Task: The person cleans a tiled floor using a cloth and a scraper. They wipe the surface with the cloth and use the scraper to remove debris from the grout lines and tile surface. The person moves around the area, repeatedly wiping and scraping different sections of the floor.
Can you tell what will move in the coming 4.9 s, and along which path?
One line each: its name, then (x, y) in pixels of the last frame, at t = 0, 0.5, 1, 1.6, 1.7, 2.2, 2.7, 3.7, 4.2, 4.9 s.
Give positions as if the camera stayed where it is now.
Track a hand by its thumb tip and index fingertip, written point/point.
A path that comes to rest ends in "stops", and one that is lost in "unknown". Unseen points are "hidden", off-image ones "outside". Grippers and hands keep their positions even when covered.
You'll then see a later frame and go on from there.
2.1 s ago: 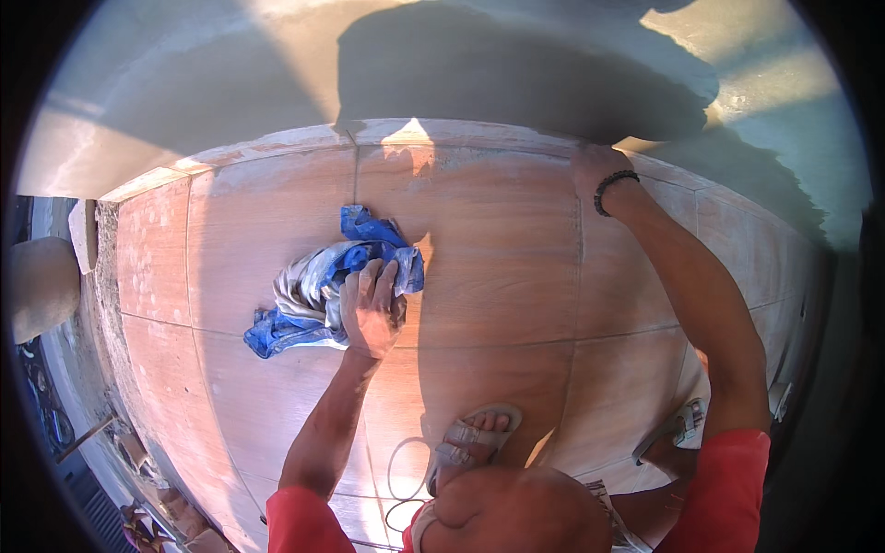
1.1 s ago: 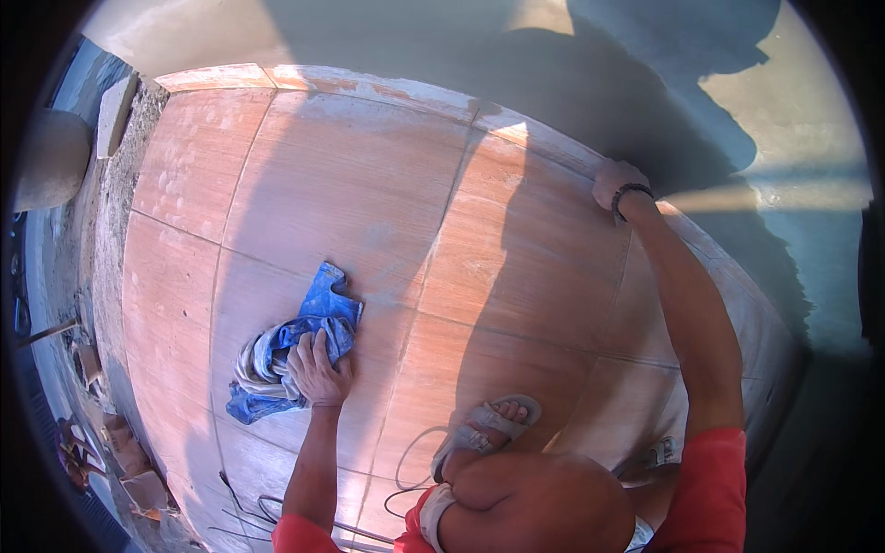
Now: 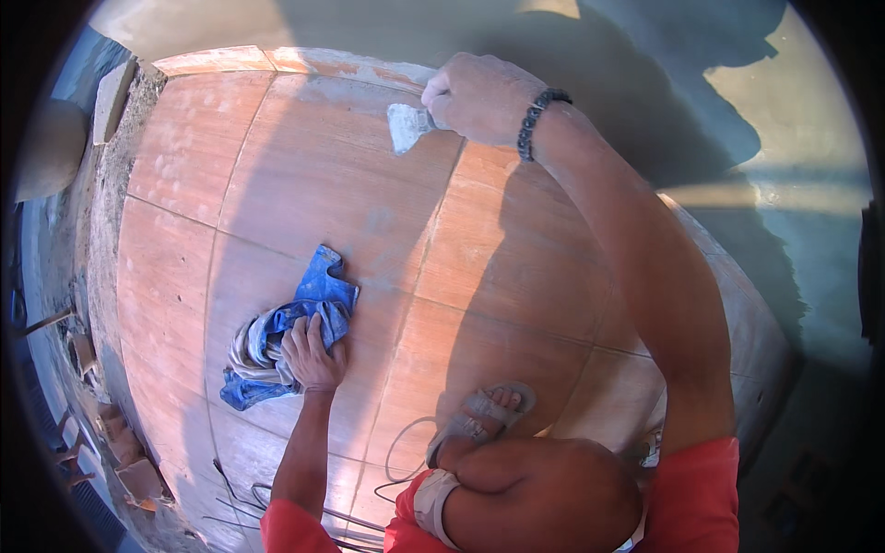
blue and white cloth: (288, 335) (291, 333) (286, 334) (452, 347) (480, 348) (565, 334) (194, 285) (315, 241) (622, 227) (584, 296)
metal scraper with black handle: (419, 124) (615, 237) (577, 215) (599, 242) (623, 244) (697, 317) (691, 374) (620, 387) (659, 430) (655, 422)
left hand: (332, 342)/(313, 316) (329, 339)/(312, 315) (318, 340)/(301, 317) (497, 383)/(500, 347) (521, 390)/(532, 357) (604, 360)/(614, 352) (181, 221)/(178, 213) (337, 205)/(329, 187) (639, 266)/(649, 256) (550, 347)/(560, 353)
right hand: (453, 117)/(454, 121) (620, 230)/(623, 233) (592, 208)/(588, 213) (617, 243)/(603, 240) (648, 257)/(635, 249) (716, 334)/(707, 329) (703, 378)/(700, 379) (618, 419)/(614, 408) (653, 458)/(650, 450) (652, 449)/(650, 440)

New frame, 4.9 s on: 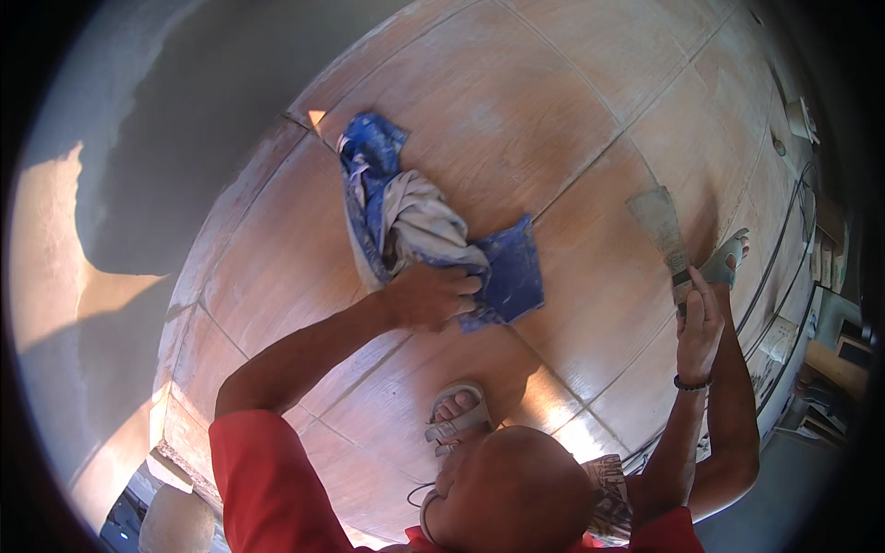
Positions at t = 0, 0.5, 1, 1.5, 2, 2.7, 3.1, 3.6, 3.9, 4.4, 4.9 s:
blue and white cloth: (429, 232) (272, 450) (313, 413) (299, 358) (419, 288) (454, 357) (370, 363) (422, 290) (462, 267) (474, 259) (514, 236)
metal scraper with black handle: (671, 249) (520, 247) (510, 298) (618, 377) (616, 322) (388, 156) (528, 291) (616, 257) (609, 254) stops
left hand: (450, 319)/(471, 307) (275, 429)/(269, 423) (302, 372)/(299, 356) (276, 301)/(270, 288) (523, 288)/(524, 278) (510, 392)/(520, 368) (411, 387)/(414, 365) (474, 292)/(468, 272) (487, 265)/(478, 246) (427, 246)/(414, 227) (495, 268)/(485, 265)
right hand: (695, 291)/(688, 271) (576, 276)/(566, 249) (556, 336)/(537, 304) (644, 411)/(640, 374) (648, 368)/(648, 325) (448, 176)/(418, 143) (547, 300)/(511, 279) (642, 284)/(641, 272) (561, 288)/(556, 269) (530, 264)/(529, 272) (573, 226)/(569, 251)

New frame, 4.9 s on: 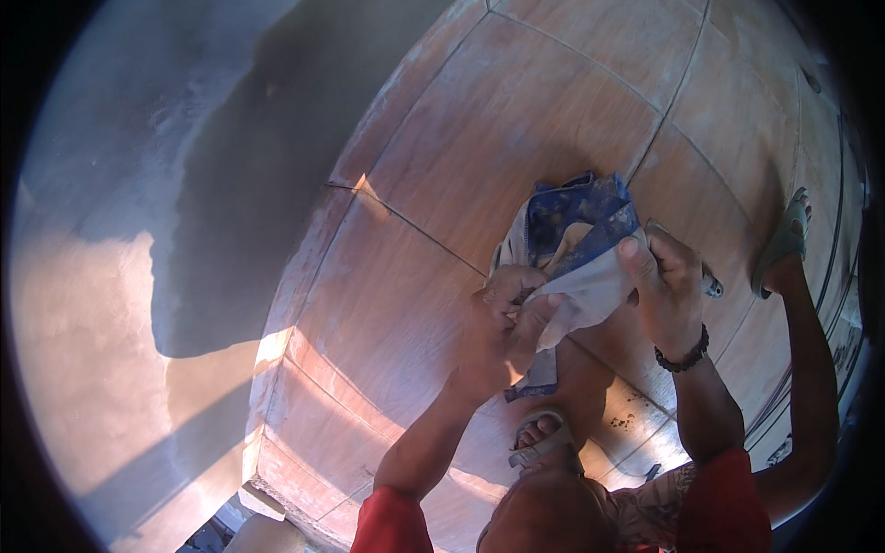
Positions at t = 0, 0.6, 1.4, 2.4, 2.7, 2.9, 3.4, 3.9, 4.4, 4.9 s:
blue and white cloth: (567, 265) (531, 242) (480, 160) (475, 115) (467, 114) (470, 119) (470, 135) (461, 148) (472, 134) (479, 120)
left hand: (553, 300)/(544, 297) (430, 190)/(431, 187) (403, 245)/(385, 231) (409, 252)/(385, 239) (410, 251)/(388, 240) (409, 252)/(389, 242) (406, 252)/(385, 239) (411, 253)/(385, 239) (424, 254)/(399, 235) (428, 258)/(403, 237)
right hand: (621, 246)/(624, 269) (529, 156)/(527, 161) outside outside/(484, 1) (464, 14)/(463, 18) (472, 14)/(473, 17) (448, 32)/(449, 35) (429, 60)/(432, 58) (464, 30)/(461, 33) (482, 6)/(479, 5)

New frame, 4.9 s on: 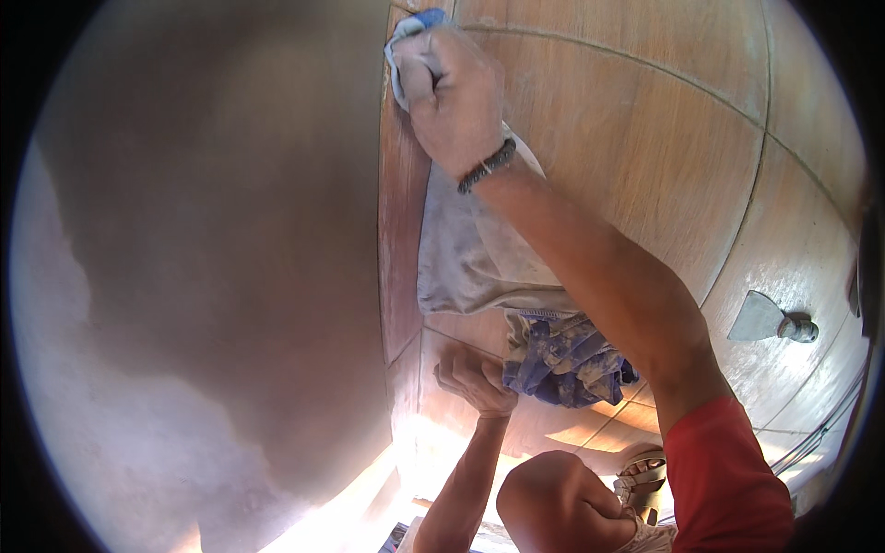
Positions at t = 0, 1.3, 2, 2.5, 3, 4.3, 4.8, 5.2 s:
blue and white cloth: (505, 270) (518, 221) (529, 184) (543, 180) (517, 200) (522, 255) (532, 244) (521, 265)
left hand: (510, 363)/(480, 349) (495, 362)/(465, 349) (496, 360)/(465, 349) (499, 358)/(470, 345) (491, 350)/(463, 337) (496, 294)/(468, 285) (498, 275)/(464, 266) (462, 346)/(439, 340)
right hand: (410, 55)/(405, 55) outside outside outside (443, 29)/(440, 27) (472, 133)/(468, 130) (433, 183)/(428, 177) (455, 107)/(452, 105)

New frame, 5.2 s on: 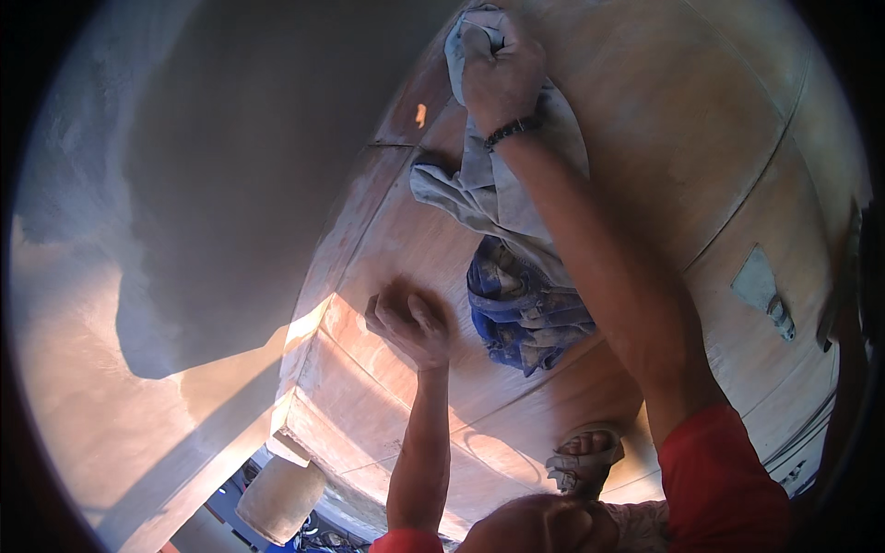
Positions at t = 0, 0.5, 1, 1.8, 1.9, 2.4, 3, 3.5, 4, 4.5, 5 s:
blue and white cloth: (505, 221) (511, 224) (475, 249) (479, 267) (471, 252) (485, 242) (483, 219) (478, 217) (454, 232) (464, 251) (453, 244)
right hand: (472, 32)/(468, 29) (393, 123)/(384, 123) (413, 61)/(412, 59) (388, 133)/(381, 128) (412, 73)/(406, 66) (502, 87)/(498, 79) outside outside (391, 47)/(393, 43) (353, 184)/(356, 182) (372, 141)/(369, 139)

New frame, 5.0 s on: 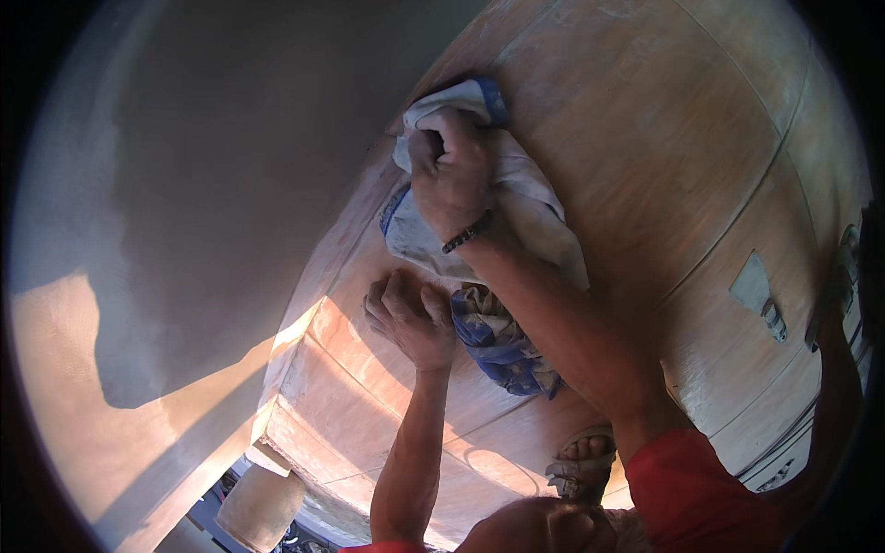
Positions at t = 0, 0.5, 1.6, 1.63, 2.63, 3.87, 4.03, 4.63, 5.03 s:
blue and white cloth: (484, 238) (479, 237) (522, 164) (523, 156) (541, 116) (484, 267) (463, 308) (543, 239) (469, 162)
metal scraper with black handle: (758, 294) (758, 294) (758, 294) (758, 294) (758, 294) (758, 294) (758, 294) (758, 294) (756, 274)
left hand: (440, 286)/(402, 272) (435, 289)/(397, 275) (430, 292)/(396, 278) (428, 293)/(395, 280) (421, 298)/(389, 285) (430, 289)/(399, 279) (421, 310)/(403, 300) (625, 234)/(619, 187) (540, 156)/(527, 117)
right hand: (419, 128)/(417, 125) (426, 102)/(423, 101) outside outside outside (399, 243)/(388, 209) (512, 258)/(487, 210) (778, 281)/(794, 248) (766, 306)/(775, 273)

